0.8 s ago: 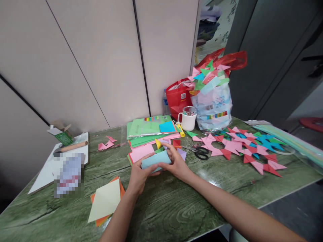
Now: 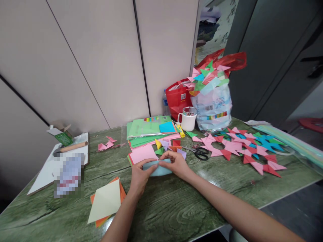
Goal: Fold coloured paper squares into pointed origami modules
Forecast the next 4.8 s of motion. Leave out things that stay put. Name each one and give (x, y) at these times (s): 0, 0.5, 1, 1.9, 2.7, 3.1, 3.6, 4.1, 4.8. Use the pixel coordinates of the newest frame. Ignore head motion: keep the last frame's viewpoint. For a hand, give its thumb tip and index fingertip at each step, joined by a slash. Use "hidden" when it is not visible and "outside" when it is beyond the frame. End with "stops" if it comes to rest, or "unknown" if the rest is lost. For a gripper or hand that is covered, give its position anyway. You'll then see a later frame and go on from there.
light blue paper square: (158, 169) (159, 167) (160, 166) (160, 166) (160, 166) (160, 166) (160, 161) stops
left hand: (158, 165)/(156, 160) (158, 164)/(155, 159) (156, 163)/(154, 158) (156, 162)/(156, 160) (156, 162)/(156, 161) (156, 162)/(156, 161) (162, 167)/(160, 162) (162, 167)/(161, 165) (158, 163)/(157, 163)
right hand: (159, 163)/(160, 160) (159, 162)/(158, 160) (159, 162)/(160, 159) (160, 161)/(160, 159) (160, 160)/(159, 159) (160, 161)/(160, 159) (162, 157)/(162, 155) stops

